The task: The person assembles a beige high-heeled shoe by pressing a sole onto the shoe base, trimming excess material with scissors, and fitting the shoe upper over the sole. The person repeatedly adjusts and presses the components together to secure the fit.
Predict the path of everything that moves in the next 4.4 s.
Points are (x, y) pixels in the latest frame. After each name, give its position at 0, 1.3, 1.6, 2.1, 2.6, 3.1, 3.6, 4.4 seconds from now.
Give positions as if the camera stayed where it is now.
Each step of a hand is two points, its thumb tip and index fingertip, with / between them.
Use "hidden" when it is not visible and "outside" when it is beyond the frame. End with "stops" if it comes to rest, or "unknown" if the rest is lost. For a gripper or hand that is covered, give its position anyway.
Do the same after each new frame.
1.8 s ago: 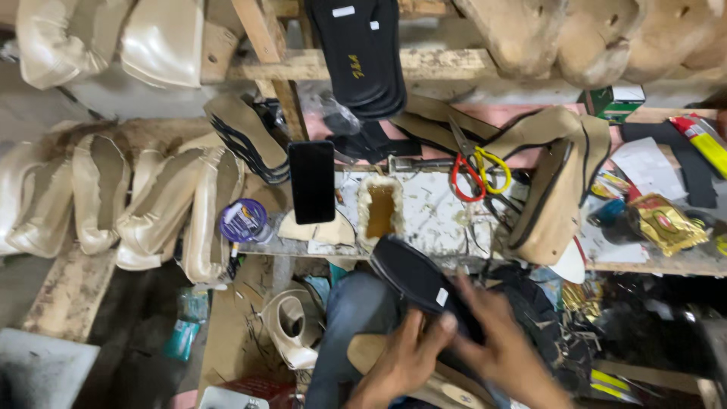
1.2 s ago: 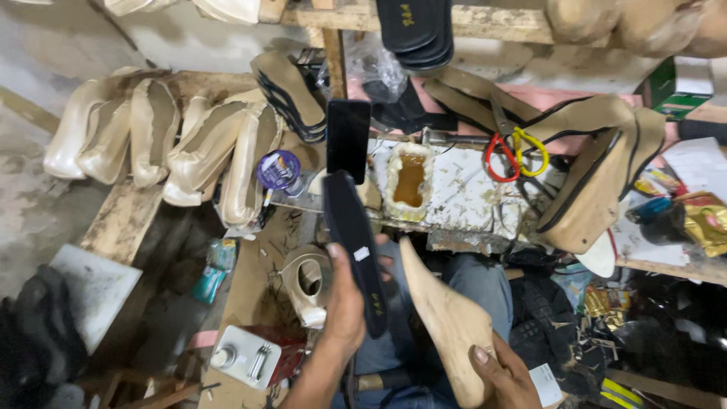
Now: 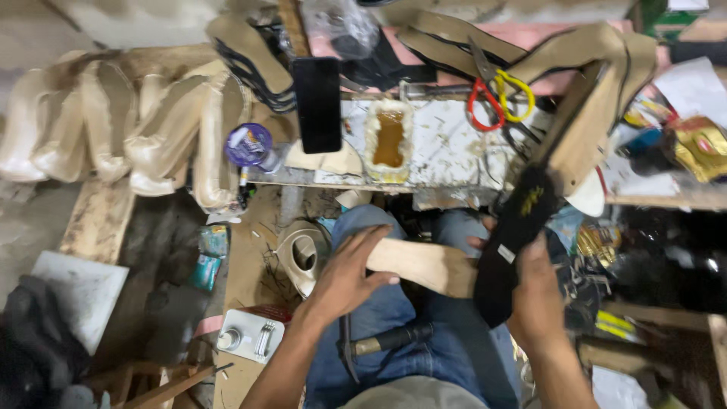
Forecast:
wooden shoe last: (416, 267) (408, 277) (404, 271) (403, 276) (404, 273) (402, 261) (405, 261) (410, 265)
black and tan insole: (513, 244) (412, 271) (408, 265) (411, 269) (410, 268) (409, 258) (411, 258) (414, 260)
red and yellow handled scissors: (494, 86) (494, 86) (494, 86) (494, 86) (480, 87) (475, 91) stops
left hand: (395, 282)/(386, 226) (368, 288)/(365, 239) (364, 284)/(364, 239) (377, 252)/(368, 238) (372, 255)/(367, 242) (374, 250)/(369, 236) stops
right hand: (530, 250)/(500, 220) (409, 294)/(415, 249) (400, 289)/(401, 248) (408, 262)/(406, 216) (452, 136)/(449, 116) (440, 134)/(438, 108) (457, 144)/(457, 125) (436, 161)/(458, 133)

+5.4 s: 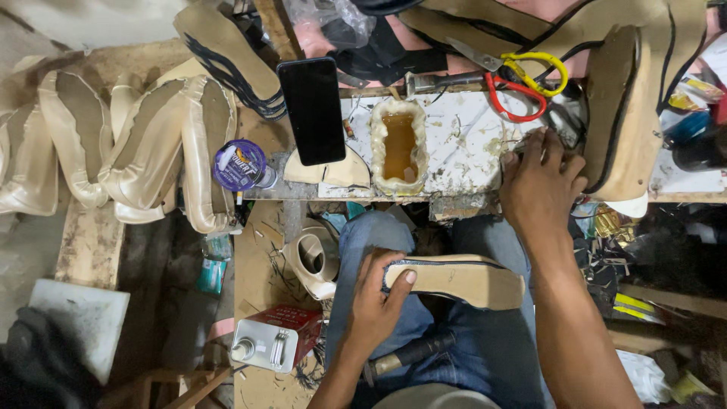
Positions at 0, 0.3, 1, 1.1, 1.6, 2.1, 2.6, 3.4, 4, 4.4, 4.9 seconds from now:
wooden shoe last: (451, 290) (452, 290) (455, 291) (454, 290) (454, 293) (454, 292) (455, 291) (455, 294) (450, 296) (442, 295) (433, 291)
right hand: (507, 155)/(536, 125) (481, 166)/(483, 132) (487, 181)/(493, 149) (496, 171)/(514, 141) (487, 195)/(494, 171) (500, 178)/(503, 159) (484, 138)/(487, 128) (496, 134)/(499, 125) (462, 285)/(458, 276) (440, 279)/(441, 272) (430, 280)/(428, 269)

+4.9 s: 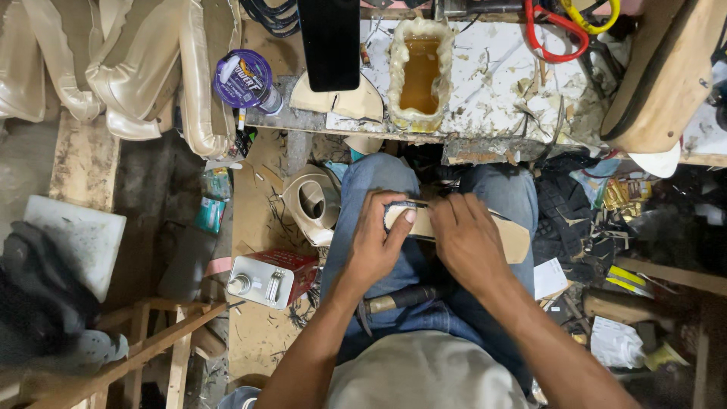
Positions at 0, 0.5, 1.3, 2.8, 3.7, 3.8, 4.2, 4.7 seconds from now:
wooden shoe last: (437, 229) (444, 235) (457, 237) (456, 246) (457, 243) (455, 246) (459, 244) (471, 248)
black and tan insole: (452, 227) (450, 229) (462, 232) (460, 240) (461, 238) (460, 240) (462, 238) (475, 242)
hammer with black grip: (395, 300) (395, 300) (395, 300) (460, 235) (465, 230) (461, 228) (500, 252) (444, 246)
left hand: (410, 213)/(401, 197) (405, 213)/(399, 199) (416, 220)/(424, 191) (422, 217)/(415, 195) (422, 218)/(402, 180) (423, 223)/(404, 183) (406, 212)/(404, 179) (410, 214)/(417, 181)
right hand: (436, 219)/(435, 207) (442, 258)/(457, 206) (437, 256)/(460, 197) (475, 277)/(476, 239) (483, 267)/(485, 224) (474, 266)/(475, 223) (502, 284)/(504, 239) (456, 285)/(461, 248)

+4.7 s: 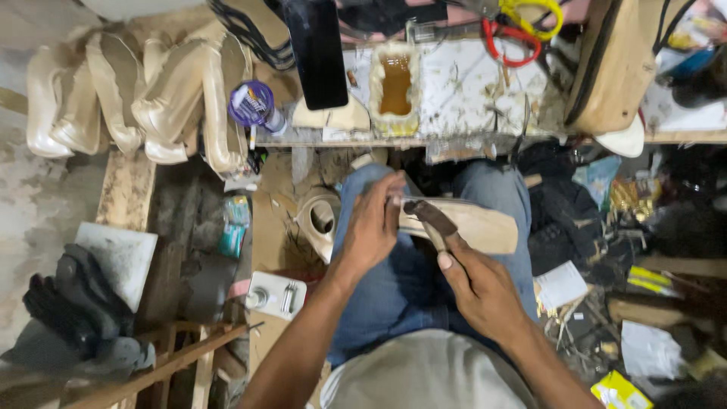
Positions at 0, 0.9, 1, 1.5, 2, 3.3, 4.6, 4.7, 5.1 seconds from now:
wooden shoe last: (454, 229) (439, 219) (442, 218) (352, 212) (352, 232) (353, 234) (354, 234) (356, 237) (377, 231)
black and tan insole: (458, 224) (439, 215) (443, 214) (316, 154) hidden (314, 185) hidden hidden (350, 172)
hammer with black grip: (438, 240) (416, 308) stops
black metal pincers: (553, 66) (553, 66) (553, 66) (553, 66) (549, 47) (525, 81) stops
left hand: (397, 203)/(400, 173) (464, 269)/(496, 201) (463, 259)/(504, 200) (331, 193)/(363, 162) (320, 204)/(351, 189) (318, 201)/(351, 184) (320, 197)/(356, 180) (322, 198)/(361, 184) (354, 196)/(398, 182)
right hand: (441, 263)/(445, 230) (482, 234)/(502, 205) (506, 221)/(521, 195) (509, 139)/(521, 117) (513, 90)/(529, 58) (553, 45)/(551, 38) (542, 58)/(554, 26) (538, 44)/(536, 33) (552, 135)/(549, 122)

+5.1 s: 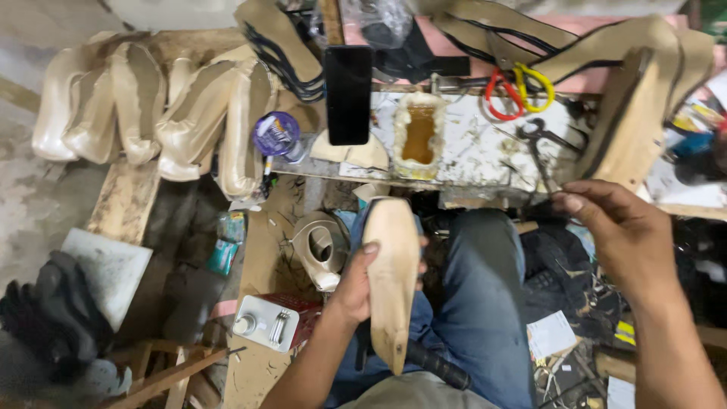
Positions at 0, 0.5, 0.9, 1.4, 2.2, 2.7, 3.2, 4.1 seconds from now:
wooden shoe last: (391, 278) (453, 270) (449, 270) (452, 271) (456, 272) (456, 271) (454, 271) (448, 271)
black and tan insole: (369, 216) (454, 267) (450, 268) (452, 269) (456, 269) (457, 268) (455, 269) (449, 268)
hammer with black grip: (420, 358) (420, 358) (420, 358) (420, 358) (469, 361) (535, 299) (548, 296) (534, 308)
left hand: (373, 242)/(415, 229) (497, 309)/(508, 261) (497, 300)/(499, 243) (491, 304)/(497, 250) (498, 303)/(496, 247) (500, 302)/(496, 247) (498, 305)/(493, 250) (496, 306)/(489, 251)
right hand: (570, 204)/(567, 190) (540, 279)/(542, 266) (513, 277)/(513, 271) (505, 279)/(505, 266) (508, 395)/(497, 367) (549, 329)/(550, 306) (558, 327)/(577, 293) (543, 346)/(557, 314)

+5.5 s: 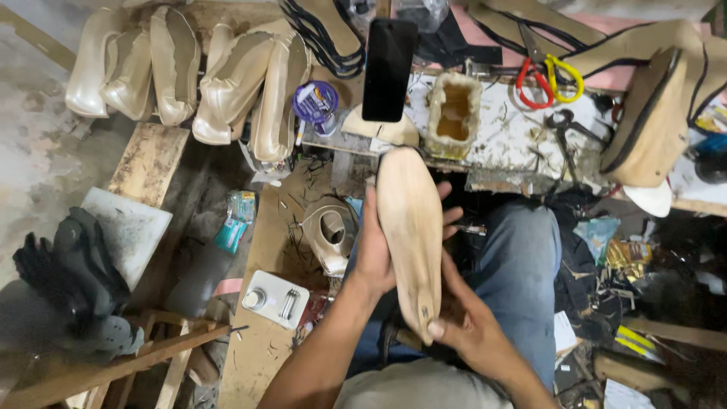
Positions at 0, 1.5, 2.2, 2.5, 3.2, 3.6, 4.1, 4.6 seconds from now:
wooden shoe last: (411, 239) (432, 238) (445, 254) (444, 256) (433, 251) (420, 251) (424, 262) (421, 265)
black and tan insole: (392, 150) (431, 177) (451, 181) (448, 185) (444, 202) (437, 209) (444, 228) (444, 230)
red and yellow handled scissors: (542, 68) (529, 194) (476, 275) (476, 274) (473, 268) (478, 273) (484, 278) (482, 280)
left hand: (366, 189)/(425, 177) (430, 208)/(430, 194) (438, 210)/(444, 197) (436, 214)/(443, 201) (448, 229)/(445, 216) (446, 242)/(443, 227) (455, 262)/(452, 243) (453, 264)/(451, 245)
right hand: (431, 326)/(440, 256) (514, 213)/(526, 182) (476, 314)/(485, 239) (478, 290)/(481, 255) (483, 294)/(490, 246) (492, 300)/(489, 262) (494, 319)/(498, 267) (501, 304)/(495, 272)

